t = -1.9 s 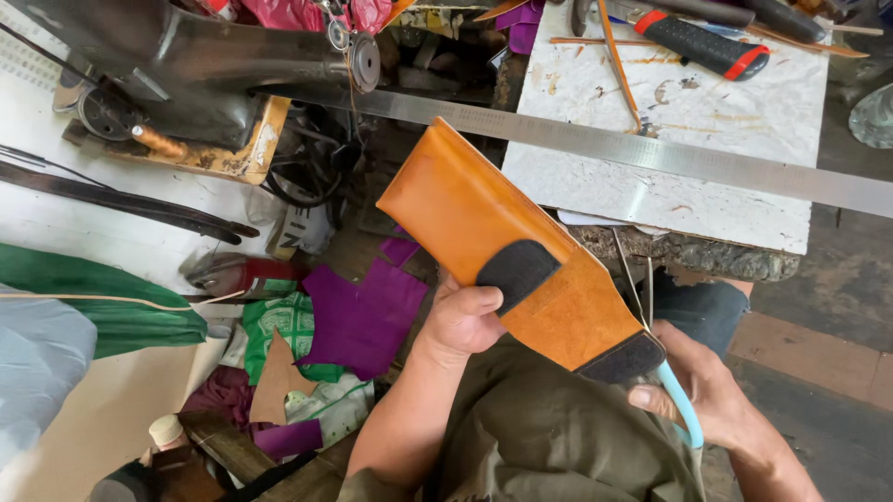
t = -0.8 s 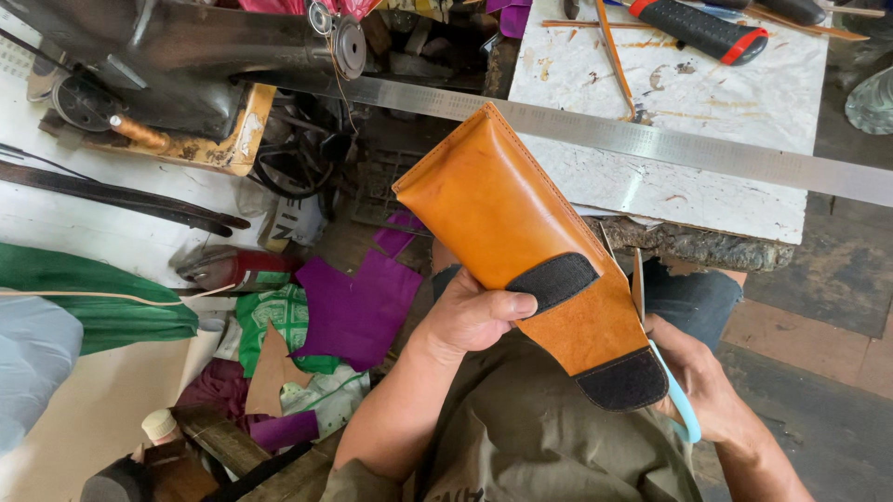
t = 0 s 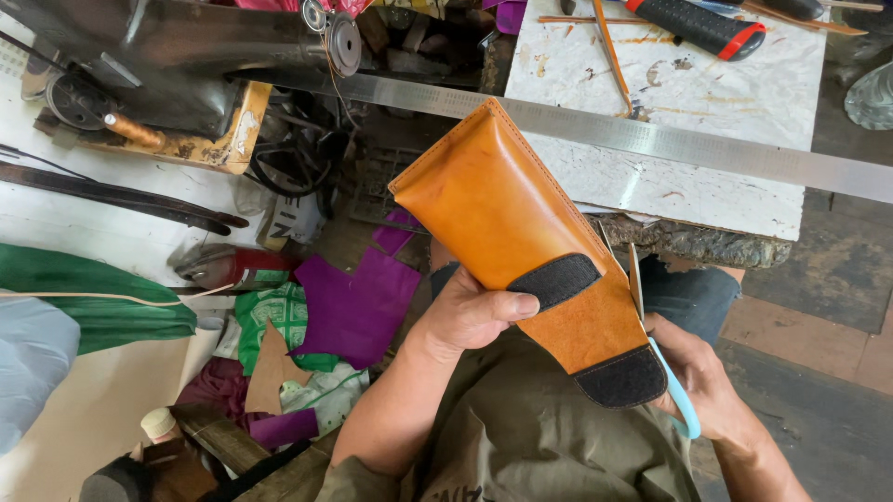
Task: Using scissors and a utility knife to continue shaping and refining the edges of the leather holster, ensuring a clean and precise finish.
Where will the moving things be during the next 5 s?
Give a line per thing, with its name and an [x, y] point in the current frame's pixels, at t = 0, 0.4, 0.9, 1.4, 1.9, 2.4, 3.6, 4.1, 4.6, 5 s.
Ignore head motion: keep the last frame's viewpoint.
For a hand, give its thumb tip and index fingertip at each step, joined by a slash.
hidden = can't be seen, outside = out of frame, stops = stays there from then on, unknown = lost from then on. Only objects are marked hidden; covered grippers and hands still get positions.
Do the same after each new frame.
tan leather holster: [527, 255] [527, 255] [527, 256] [530, 258] [531, 256] [526, 249] [529, 247] [530, 248] [547, 257] [546, 254]
left hand: [530, 301]/[543, 262] [531, 303]/[542, 261] [527, 303]/[540, 266] [532, 305]/[549, 259] [535, 305]/[551, 255] [531, 300]/[548, 249] [532, 302]/[547, 249] [537, 303]/[552, 252] [551, 310]/[568, 262] [549, 310]/[568, 258]
right hand: [645, 388]/[618, 345] [645, 385]/[621, 348] [644, 389]/[625, 357] [642, 392]/[624, 364] [645, 390]/[621, 360] [636, 396]/[616, 356] [632, 390]/[619, 345] [634, 389]/[622, 348] [639, 382]/[622, 345] [641, 385]/[624, 340]

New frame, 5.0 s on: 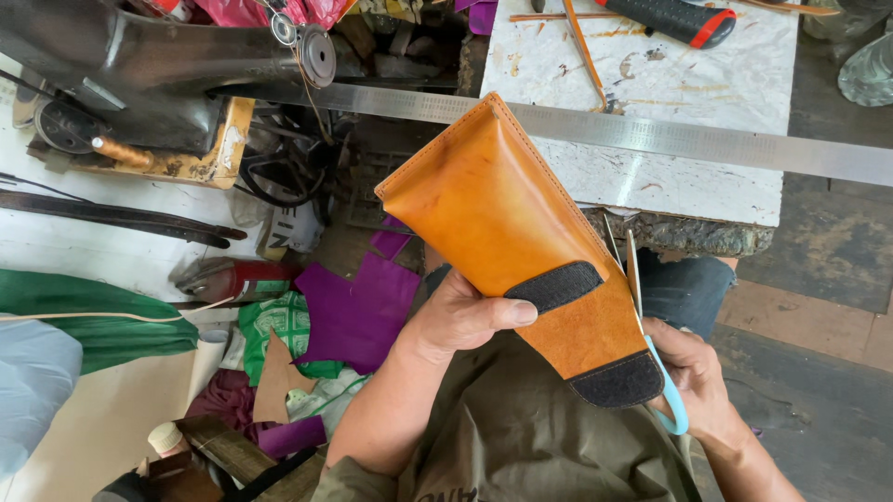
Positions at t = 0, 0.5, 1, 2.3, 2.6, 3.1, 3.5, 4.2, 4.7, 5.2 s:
tan leather holster: [523, 254] [521, 252] [528, 256] [520, 251] [510, 250] [509, 247] [507, 247] [493, 260] [495, 384] [552, 359]
scissors with light blue handles: [642, 321] [652, 328] [641, 333] [658, 329] [644, 339] [637, 334] [636, 328] [660, 315] [741, 302] [701, 303]
left hand: [528, 309]/[545, 256] [523, 309]/[541, 261] [530, 312]/[547, 261] [518, 305]/[535, 252] [508, 301]/[524, 241] [518, 299]/[528, 244] [517, 302]/[527, 251] [471, 282]/[482, 225] [496, 370]/[505, 340] [491, 322]/[484, 267]
right hand: [629, 379]/[612, 335] [634, 379]/[627, 341] [640, 389]/[616, 344] [643, 386]/[634, 331] [631, 394]/[618, 354] [622, 397]/[609, 354] [621, 391]/[611, 345] [631, 366]/[627, 323] [702, 368]/[665, 303] [610, 355]/[622, 298]

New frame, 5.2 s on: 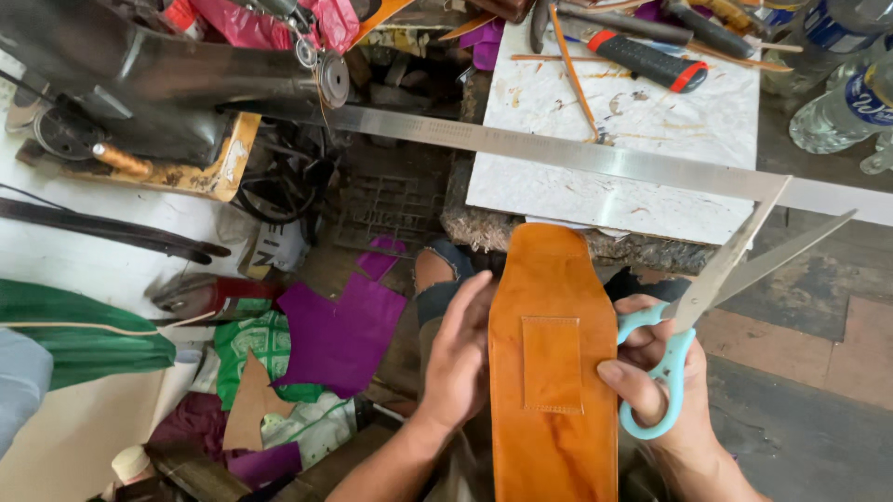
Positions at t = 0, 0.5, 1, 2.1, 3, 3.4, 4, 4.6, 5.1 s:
tan leather holster: [553, 365] [531, 359] [536, 342] [532, 345] [539, 351] [537, 350] [537, 352] [538, 354] [531, 352]
scissors with light blue handles: [689, 312] [656, 308] [630, 337] [598, 364] [600, 358] [600, 360] [603, 362] [605, 365] [604, 370]
left hand: [494, 330]/[487, 277] [514, 332]/[478, 245] [527, 350]/[534, 304] [520, 330]/[530, 302] [527, 335]/[537, 306] [526, 337]/[536, 311] [529, 337]/[537, 310] [529, 336]/[539, 309] [520, 331]/[530, 303]
right hand: [607, 361]/[616, 309] [610, 369]/[613, 323] [620, 398]/[595, 355] [602, 427]/[564, 350] [602, 420]/[572, 372] [604, 423]/[572, 367] [607, 426]/[583, 383] [612, 435]/[587, 383] [607, 439]/[587, 397]

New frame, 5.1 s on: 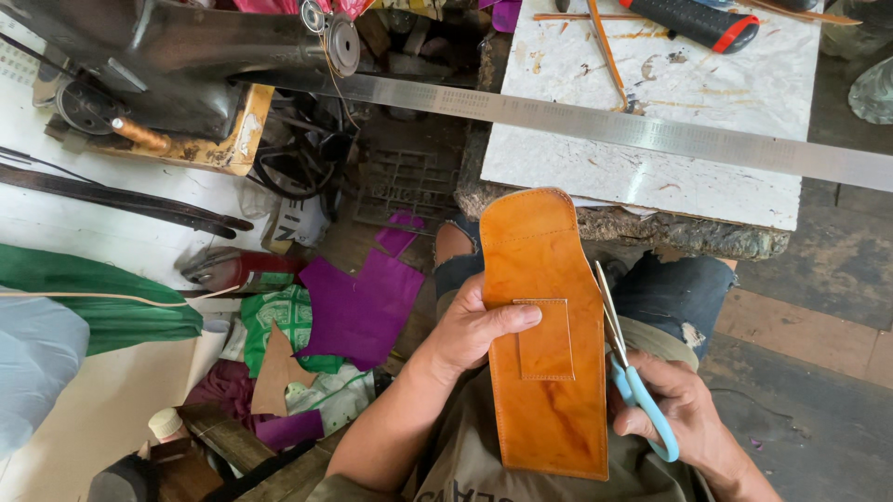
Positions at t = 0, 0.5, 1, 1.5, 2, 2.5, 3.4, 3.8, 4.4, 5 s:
left hand: [533, 313]/[545, 284] [536, 312]/[548, 285] [540, 314]/[551, 287] [537, 316]/[548, 288] [542, 318]/[553, 294] stops
right hand: [620, 426]/[601, 383] [622, 415]/[610, 372] [628, 428]/[612, 384] [617, 421]/[606, 386] [631, 424]/[612, 386] [627, 417]/[614, 380] [618, 412]/[602, 361] [620, 412]/[597, 364] [624, 411]/[608, 370] [626, 416]/[611, 381]

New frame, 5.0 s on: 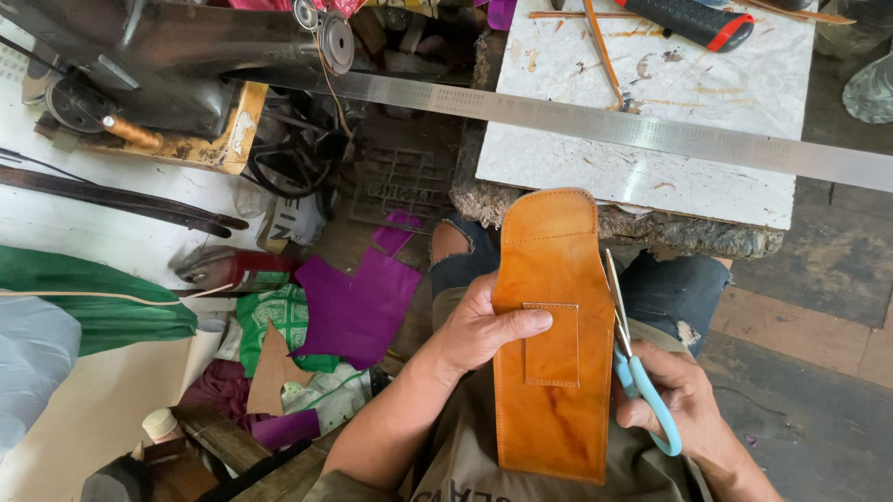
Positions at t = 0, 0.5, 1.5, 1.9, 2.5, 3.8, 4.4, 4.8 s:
tan leather holster: [553, 336] [554, 337] [552, 341] [554, 339] [548, 336] [539, 332] [531, 332] [518, 333]
left hand: [545, 317]/[557, 292] [546, 319]/[560, 291] [544, 319]/[551, 292] [547, 321]/[554, 288] [540, 317]/[550, 285] [530, 313]/[538, 282] [521, 316]/[533, 292] [503, 301]/[518, 270]
right hand: [622, 414]/[608, 379] [615, 414]/[600, 360] [624, 414]/[602, 378] [622, 412]/[615, 390] [629, 402]/[612, 371] [613, 421]/[599, 380] [617, 408]/[602, 364] [601, 388]/[621, 331]

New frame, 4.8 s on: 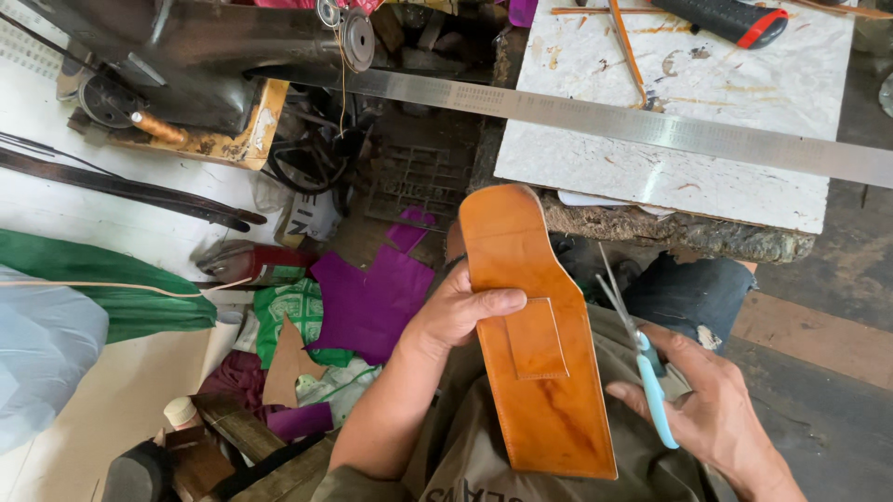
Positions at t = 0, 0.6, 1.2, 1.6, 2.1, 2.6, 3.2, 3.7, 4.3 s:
scissors with light blue handles: [633, 337] [617, 333] [612, 331] [617, 336] [623, 333] [630, 333] [633, 331] [650, 315] [621, 330]
left hand: [519, 300]/[534, 269] [523, 296]/[538, 267] [521, 296]/[534, 268] [523, 295]/[536, 267] [536, 288]/[551, 270] [537, 289]/[554, 274] [534, 292]/[551, 272] [525, 289]/[549, 276] [519, 302]/[538, 268]
right hand: [617, 390]/[639, 333] [630, 372]/[640, 328] [612, 376]/[637, 333] [613, 383]/[633, 341] [609, 377]/[607, 342] [614, 378]/[620, 351] [616, 377]/[620, 345] [631, 374]/[619, 359] [618, 391]/[616, 379]

